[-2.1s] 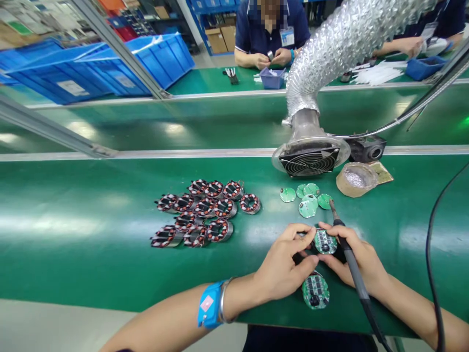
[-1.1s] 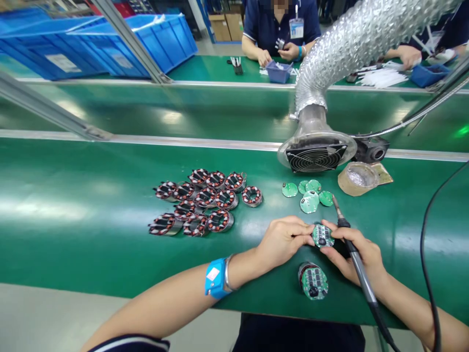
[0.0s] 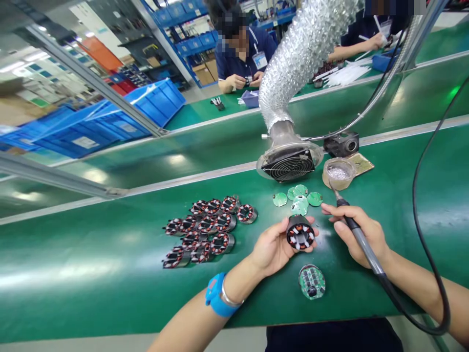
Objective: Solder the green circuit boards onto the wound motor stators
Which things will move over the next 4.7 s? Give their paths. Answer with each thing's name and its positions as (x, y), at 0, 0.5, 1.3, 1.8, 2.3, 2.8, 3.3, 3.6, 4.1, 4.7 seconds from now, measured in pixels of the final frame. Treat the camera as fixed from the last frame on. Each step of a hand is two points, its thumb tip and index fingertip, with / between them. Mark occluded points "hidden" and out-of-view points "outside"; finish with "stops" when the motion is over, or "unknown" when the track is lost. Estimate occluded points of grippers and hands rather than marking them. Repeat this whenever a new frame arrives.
soldering iron: (359, 236) (340, 246) (341, 252) (363, 237) (352, 222) (349, 223) (349, 252) (333, 256) (338, 251) (340, 254)
stator with green board fitted: (300, 233) (313, 245) (298, 238) (265, 209) (236, 183) (210, 161) stops
stator with green board fitted: (312, 282) (312, 282) (312, 282) (314, 283) (232, 156) (201, 166) stops
wound motor stator: (246, 213) (246, 213) (246, 213) (246, 213) (246, 213) (246, 213) (290, 237) (313, 251) (318, 248) (320, 248)
left hand: (291, 217)/(314, 223) (305, 230)/(316, 230) (297, 239)/(299, 220) (323, 314)/(323, 273) (245, 170)/(238, 155) (250, 188)/(246, 170) (296, 260)/(281, 233) (302, 265)/(300, 256) (313, 244)/(301, 251) (313, 248)/(300, 258)
right hand: (335, 224)/(330, 213) (319, 244)/(314, 222) (325, 246)/(312, 230) (341, 224)/(337, 213) (339, 218)/(333, 211) (337, 220)/(328, 214) (325, 245)/(323, 234) (316, 261)/(312, 240) (322, 260)/(315, 240) (325, 258)/(317, 241)

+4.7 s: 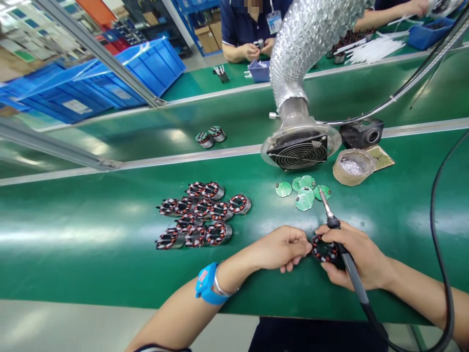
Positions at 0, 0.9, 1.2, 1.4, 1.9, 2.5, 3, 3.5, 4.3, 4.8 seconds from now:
soldering iron: (347, 258) (345, 259) (341, 266) (347, 262) (346, 262) (347, 262) (342, 263) (342, 261) (330, 242) (320, 242)
wound motor stator: (325, 248) (324, 248) (322, 254) (326, 249) (326, 249) (325, 249) (323, 248) (324, 251) (317, 245) (314, 250)
left hand: (317, 248)/(301, 256) (313, 246)/(306, 249) (274, 262)/(271, 264) (281, 247)/(277, 248) (303, 243)/(296, 246) (313, 246)/(301, 248) (292, 247)/(294, 245) (300, 230)/(296, 234) (317, 256)/(310, 253) (288, 237)/(282, 247)
right hand: (328, 259)/(322, 241) (331, 259)/(322, 242) (328, 266)/(321, 250) (331, 261)/(326, 244) (331, 261)/(325, 246) (328, 257)/(324, 242) (327, 259)/(322, 246) (329, 261)/(322, 248) (314, 229)/(311, 219) (309, 236)/(302, 227)

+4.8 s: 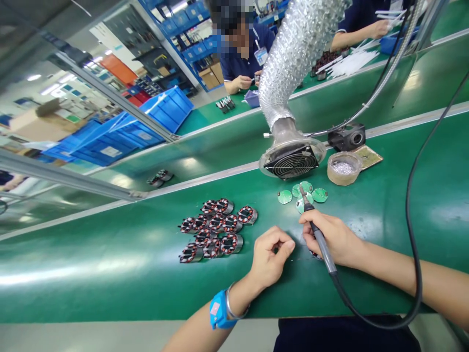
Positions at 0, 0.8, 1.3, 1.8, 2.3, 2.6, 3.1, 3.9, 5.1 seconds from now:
soldering iron: (320, 238) (332, 243) (351, 243) (346, 260) (350, 256) (348, 258) (354, 262) (390, 310) (394, 283)
wound motor stator: (315, 246) (323, 251) (318, 255) (324, 251) (326, 249) (331, 250) (328, 251) (333, 246) (334, 246)
round green circuit board: (284, 197) (286, 196) (311, 223) (325, 248) (327, 245) (330, 247) (328, 248) (333, 242) (333, 242)
left hand: (291, 237)/(287, 248) (287, 202)/(285, 193) (320, 230)/(304, 233) (329, 271)/(321, 237) (312, 241)/(314, 239) (329, 252)/(319, 248) (332, 249)/(322, 250) (328, 248)/(325, 251) (328, 246)/(325, 252)
right hand: (309, 235)/(301, 227) (315, 241)/(308, 232) (319, 234)/(322, 222) (342, 257)/(313, 243) (344, 252)/(315, 238) (346, 253)/(316, 245) (338, 247)/(322, 241) (379, 300)/(356, 278) (372, 269)/(355, 245)

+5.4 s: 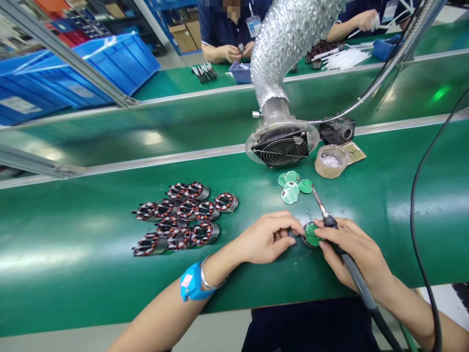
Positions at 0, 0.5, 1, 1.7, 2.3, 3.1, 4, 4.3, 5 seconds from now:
soldering iron: (346, 258) (351, 254) (368, 273) (388, 291) (393, 270) (354, 245) (367, 245) (379, 272) (391, 253)
left hand: (300, 243)/(307, 237) (317, 248)/(311, 248) (309, 245)/(312, 247) (311, 245)/(311, 246) (310, 245)/(312, 247) (327, 238)/(311, 241) (307, 237)/(305, 239) stops
right hand: (326, 240)/(315, 233) (326, 239)/(316, 231) (348, 257)/(330, 243) (372, 285)/(355, 270) (370, 262)/(359, 239) (328, 236)/(316, 218) (346, 236)/(331, 212) (364, 266)/(345, 254) (369, 244)/(352, 231)

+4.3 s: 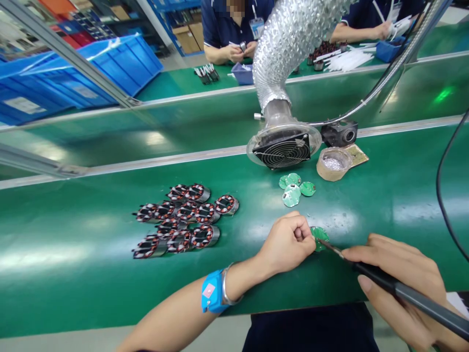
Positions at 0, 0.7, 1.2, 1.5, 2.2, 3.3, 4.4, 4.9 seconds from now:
soldering iron: (385, 282) (397, 262) (375, 236) (358, 244) (350, 257) (352, 248) (339, 266) (342, 256)
wound motor stator: (317, 242) (318, 241) (314, 243) (305, 244) (303, 246) (319, 245) (319, 250) (313, 245)
round green circuit board: (318, 238) (319, 238) (316, 240) (312, 244) (309, 246) (320, 243) (320, 247) (313, 243)
left hand: (309, 241)/(306, 246) (309, 241)/(305, 246) (314, 259)/(311, 230) (316, 253)/(311, 233) (311, 253)/(312, 234) (326, 259)/(320, 242) (326, 256)/(321, 232) (305, 250)/(307, 232)
right hand: (368, 275)/(348, 262) (373, 251)/(356, 237) (341, 244)/(345, 228) (323, 239)/(318, 237) (327, 249)/(316, 240) (318, 258)/(321, 231) (327, 255)/(319, 235) (319, 255)/(320, 232)

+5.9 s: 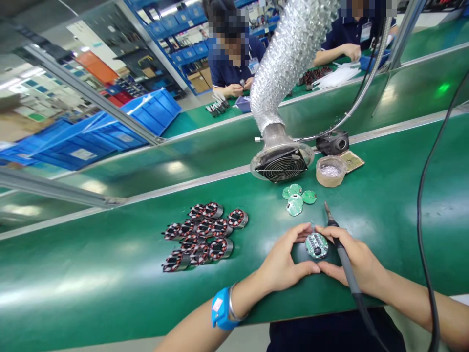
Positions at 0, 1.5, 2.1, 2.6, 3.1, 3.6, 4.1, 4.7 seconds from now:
soldering iron: (343, 255) (335, 232) (332, 234) (334, 235) (337, 230) (337, 235) (335, 245) (344, 239)
wound motor stator: (316, 247) (310, 268) stops
wound motor stator: (237, 219) (237, 219) (309, 231) (312, 229) (311, 224) (314, 229) (313, 232) hidden
round green circuit board: (317, 245) (310, 268) stops
round green circuit board: (295, 206) (295, 206) (295, 206) (295, 206) (295, 206) (295, 206) (308, 217) (316, 224)
left hand: (321, 271)/(312, 227) (277, 233)/(291, 219) (298, 236)/(286, 253) (304, 234)/(295, 249) (307, 243)/(302, 241) (284, 208)/(280, 215) (310, 224)/(296, 222) (311, 218)/(307, 243)
right hand: (323, 259)/(321, 233) (317, 234)/(310, 220) (313, 242)/(309, 223) (315, 241)/(311, 223) (312, 233)/(314, 215) (319, 239)/(313, 222) (304, 235)/(306, 222) (318, 229)/(314, 216)

